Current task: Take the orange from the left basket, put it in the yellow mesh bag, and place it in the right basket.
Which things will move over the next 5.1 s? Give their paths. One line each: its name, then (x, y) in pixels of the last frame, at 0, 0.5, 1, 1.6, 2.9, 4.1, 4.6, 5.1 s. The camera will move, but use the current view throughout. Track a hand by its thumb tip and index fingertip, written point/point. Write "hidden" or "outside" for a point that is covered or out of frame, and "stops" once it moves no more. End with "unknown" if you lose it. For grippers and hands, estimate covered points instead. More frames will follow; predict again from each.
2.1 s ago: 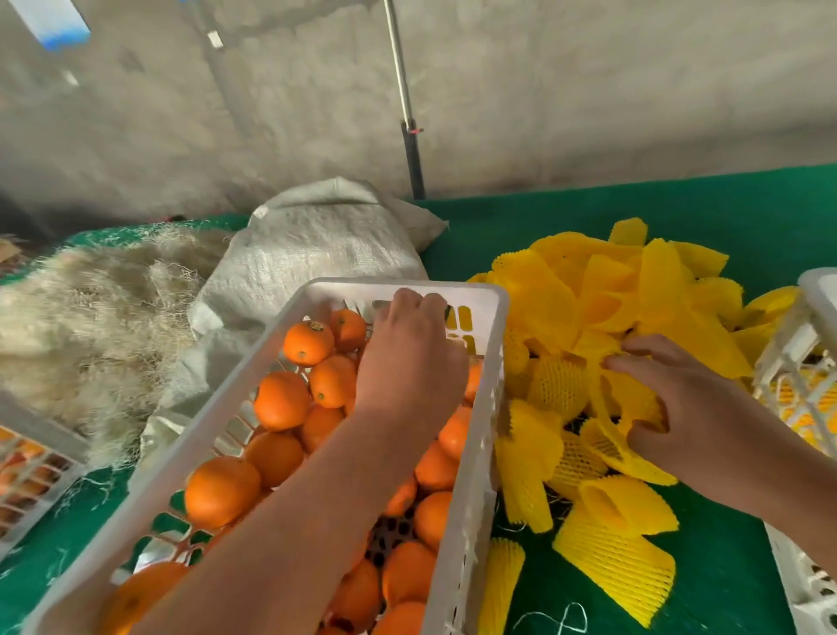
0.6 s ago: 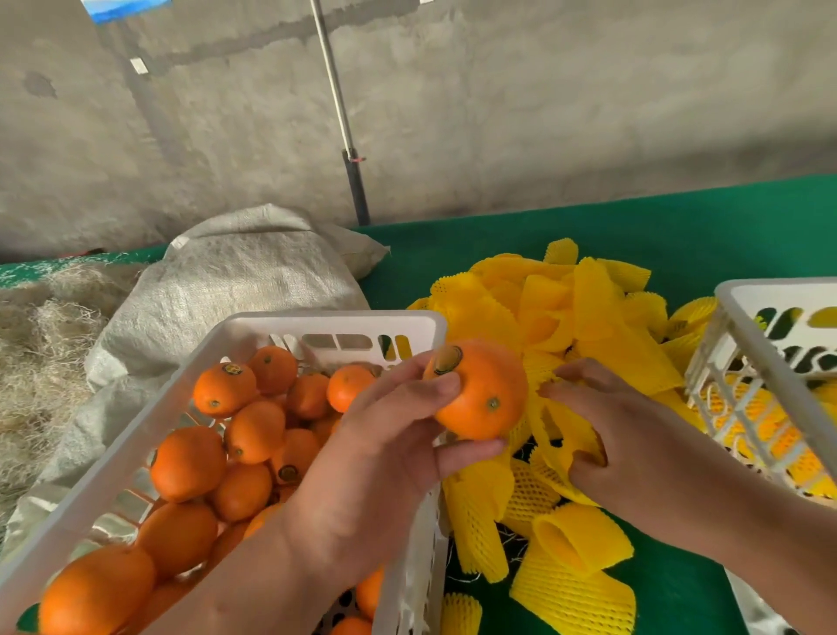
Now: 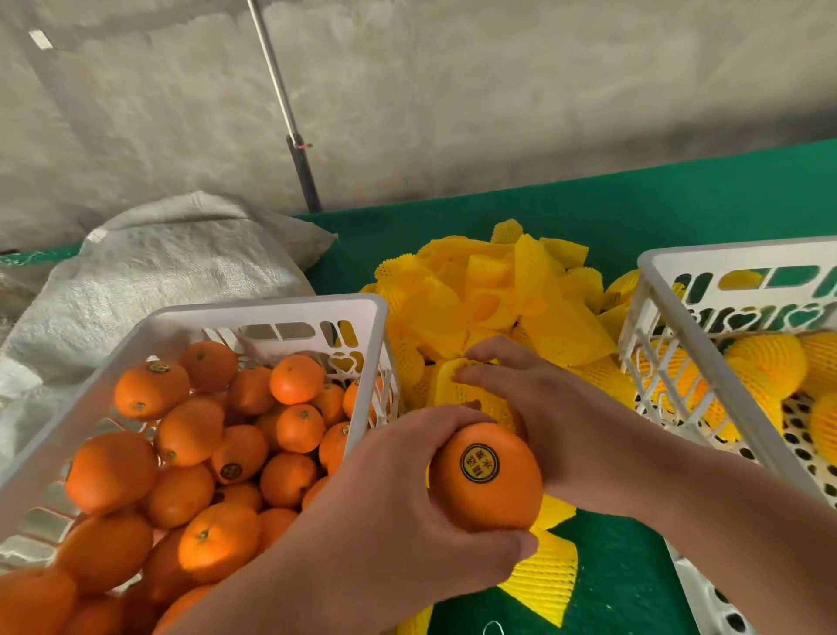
orange with sticker: (485, 478) (446, 440) (416, 400) (433, 413) (393, 378) (450, 370) (449, 387) (404, 395)
yellow foam mesh sleeve: (468, 390) (467, 379) (451, 365) (456, 362) (399, 365) (454, 362) (449, 384) (404, 397)
left hand: (543, 551)/(508, 412) (504, 491)/(462, 393) (467, 430)/(435, 373) (460, 458)/(454, 377) (441, 420)/(396, 335) (453, 446)/(427, 373) (424, 427)/(395, 326) (455, 426)/(407, 338)
right hand: (471, 467)/(440, 370) (465, 439)/(441, 344) (453, 442)/(429, 339) (449, 452)/(430, 338) (425, 445)/(405, 334) (420, 407)/(465, 293) (437, 448)/(457, 311) (417, 535)/(431, 317)

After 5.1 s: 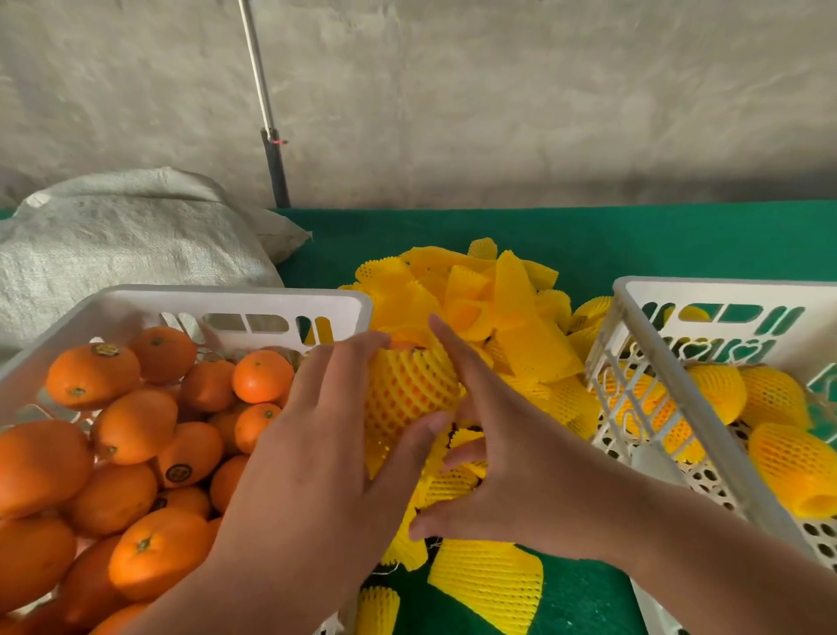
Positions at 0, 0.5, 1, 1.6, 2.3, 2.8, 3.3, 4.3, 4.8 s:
orange with sticker: (411, 390) (449, 415) (614, 270) outside outside outside outside hidden hidden
yellow foam mesh sleeve: (411, 393) (446, 417) (612, 270) outside outside outside outside hidden hidden
yellow foam mesh sleeve: (493, 461) (493, 461) (493, 461) (493, 461) (493, 461) (484, 455) (465, 440) (435, 386) (441, 396)
left hand: (460, 426)/(411, 333) (454, 487)/(439, 331) (450, 480)/(431, 356) (398, 471)/(396, 391) (438, 474)/(445, 434) (433, 481)/(426, 465) (439, 484)/(427, 472) (407, 469)/(396, 434) (424, 469)/(416, 432)
right hand: (404, 544)/(433, 315) (421, 450)/(426, 373) (584, 267)/(614, 239) outside outside/(832, 376) (490, 455)/(486, 424) (464, 420)/(462, 419) (465, 417)/(425, 346) (465, 432)/(418, 365)

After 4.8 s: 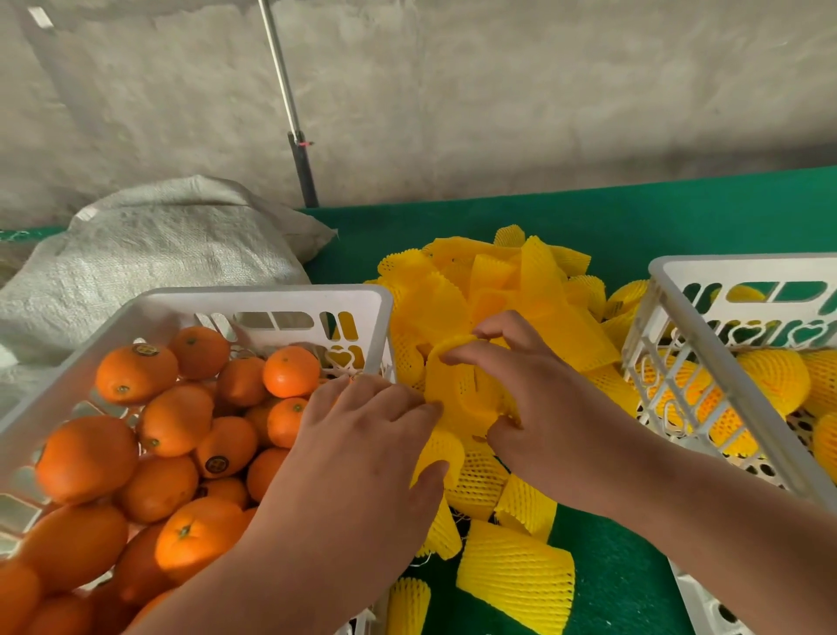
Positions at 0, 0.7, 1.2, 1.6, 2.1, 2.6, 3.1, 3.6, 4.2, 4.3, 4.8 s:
orange with sticker: (136, 373) (136, 373) (136, 373) (133, 362) (186, 290) (463, 428) (415, 384) (408, 369) (375, 353) (394, 348) (472, 332)
yellow foam mesh sleeve: (466, 388) (472, 392) (474, 392) (470, 396) (474, 393) (454, 346) (428, 338) (421, 323) (400, 334) (417, 336) (469, 326)
left hand: (447, 462)/(439, 424) (280, 368)/(277, 345) (177, 373)/(140, 344) (167, 380)/(118, 361) (250, 298)/(186, 256) (522, 480)/(471, 369) (489, 422)/(425, 359) (467, 429)/(404, 339) (432, 416)/(366, 340) (428, 427)/(369, 347) (459, 422)/(418, 349)
right hand: (491, 424)/(439, 357) (488, 436)/(439, 359) (478, 458)/(452, 335) (463, 459)/(443, 343) (487, 436)/(440, 361) (445, 466)/(433, 345) (428, 449)/(410, 333) (441, 442)/(401, 321) (420, 432)/(469, 243) (401, 474)/(479, 245) (444, 401)/(510, 256)

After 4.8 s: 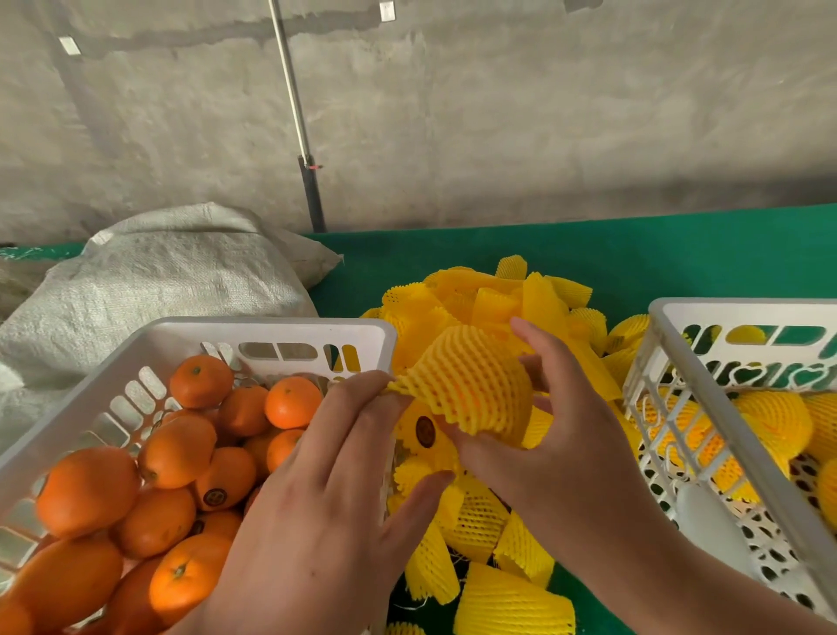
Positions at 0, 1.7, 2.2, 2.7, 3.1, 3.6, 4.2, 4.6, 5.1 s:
orange with sticker: (471, 397) (775, 293) outside outside outside hidden hidden hidden hidden
yellow foam mesh sleeve: (468, 386) (793, 295) outside outside outside hidden hidden hidden hidden
yellow foam mesh sleeve: (523, 550) (523, 550) (523, 550) (523, 550) (523, 550) (530, 533) (523, 481) (463, 476) (453, 447)
left hand: (457, 472)/(418, 397) (465, 554)/(463, 518) (431, 552)/(407, 537) (426, 556)/(401, 543) (483, 569)/(453, 573) (515, 579)/(463, 565) (510, 555)/(493, 484) (429, 474)/(432, 485) (452, 489)/(453, 449)
right hand: (443, 455)/(509, 309) (740, 249)/(744, 253) outside outside outside (535, 525)/(519, 457) (547, 412)/(513, 414) (465, 413)/(466, 431) (483, 430)/(449, 397)

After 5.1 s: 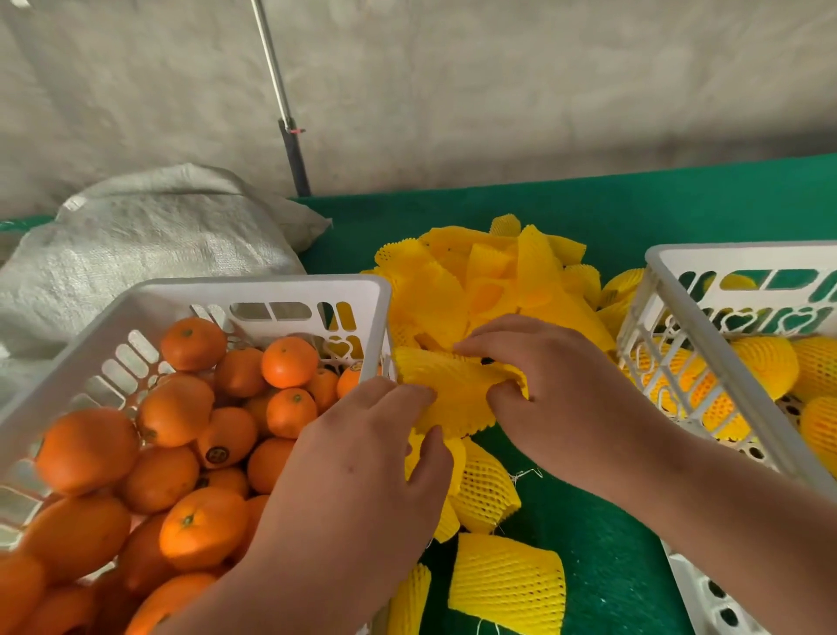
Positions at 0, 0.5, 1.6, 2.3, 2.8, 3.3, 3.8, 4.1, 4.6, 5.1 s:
orange with sticker: (175, 410) (175, 410) (189, 400) (466, 372) (434, 350) (398, 359) (401, 341) (386, 335) (358, 322) (408, 342)
yellow foam mesh sleeve: (455, 388) (447, 402) (477, 385) (467, 358) (458, 334) (438, 341) (431, 321) (420, 329) (386, 317) (445, 348)
left hand: (455, 426)/(455, 392) (424, 417)/(440, 367) (192, 425)/(194, 382) (503, 473)/(459, 346) (488, 430)/(429, 327) (463, 401)/(397, 338) (455, 414)/(395, 330) (454, 406)/(364, 323) (430, 391)/(351, 294) (447, 431)/(401, 331)
right hand: (484, 374)/(449, 345) (475, 415)/(413, 372) (476, 449)/(435, 362) (435, 435)/(413, 370) (431, 419)/(426, 308) (428, 443)/(398, 331) (428, 435)/(400, 310) (427, 433)/(396, 313) (421, 404)/(443, 277) (403, 447)/(460, 243)

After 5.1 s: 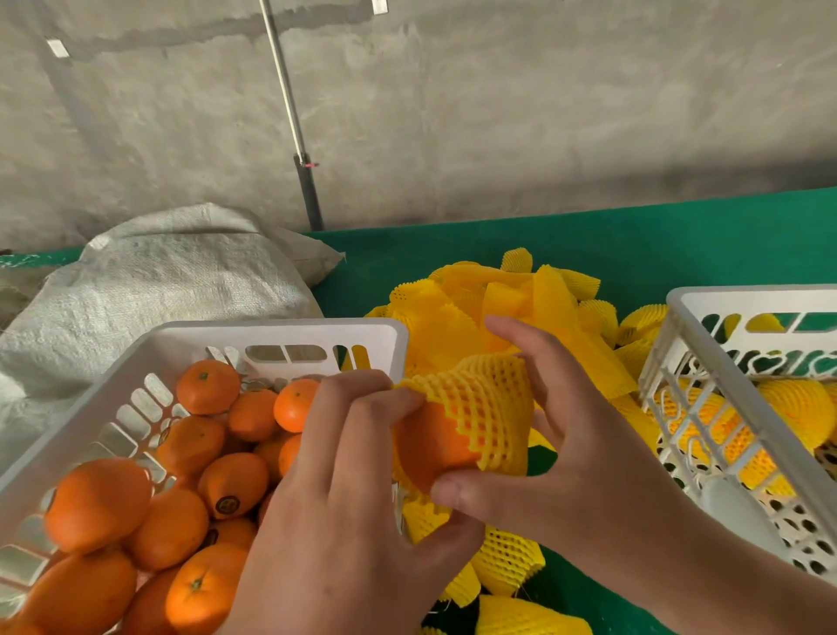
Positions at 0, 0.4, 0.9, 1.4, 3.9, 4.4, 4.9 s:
orange with sticker: (445, 436) (464, 434) (503, 407) (486, 418) hidden outside hidden
yellow foam mesh sleeve: (473, 419) (485, 426) (503, 397) (484, 418) hidden outside hidden
left hand: (475, 506)/(426, 397) (516, 520)/(457, 380) (495, 478)/(468, 410) (442, 497)/(458, 369) unknown
right hand: (435, 539)/(486, 306) (453, 503)/(490, 307) (488, 422)/(533, 301) (454, 505)/(495, 314) unknown

